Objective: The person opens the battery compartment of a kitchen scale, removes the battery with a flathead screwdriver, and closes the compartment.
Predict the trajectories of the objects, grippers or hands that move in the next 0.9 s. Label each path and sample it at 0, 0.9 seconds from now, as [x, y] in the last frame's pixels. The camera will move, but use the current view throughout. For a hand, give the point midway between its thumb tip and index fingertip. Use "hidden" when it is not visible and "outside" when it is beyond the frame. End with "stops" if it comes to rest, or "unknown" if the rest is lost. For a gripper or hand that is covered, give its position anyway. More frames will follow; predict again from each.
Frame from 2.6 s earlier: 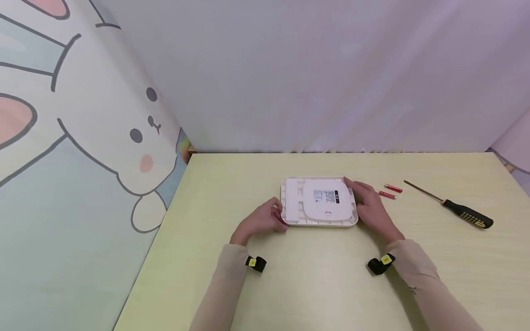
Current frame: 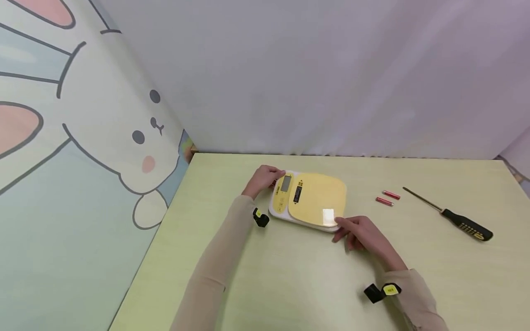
left hand: [285, 174] [283, 233]
right hand: [337, 231] [336, 186]

